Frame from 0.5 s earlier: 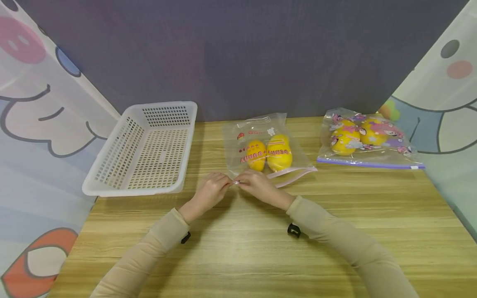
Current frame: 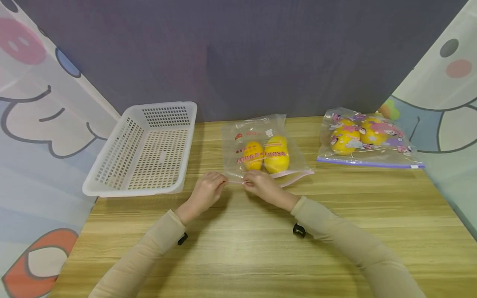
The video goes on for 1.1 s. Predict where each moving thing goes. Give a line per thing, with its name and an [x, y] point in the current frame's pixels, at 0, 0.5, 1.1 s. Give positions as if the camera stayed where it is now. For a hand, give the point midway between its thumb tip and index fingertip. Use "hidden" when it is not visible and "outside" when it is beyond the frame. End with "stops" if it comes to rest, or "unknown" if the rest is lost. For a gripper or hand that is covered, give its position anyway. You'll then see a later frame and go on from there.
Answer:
right hand: [243, 185] [259, 185] [278, 183]

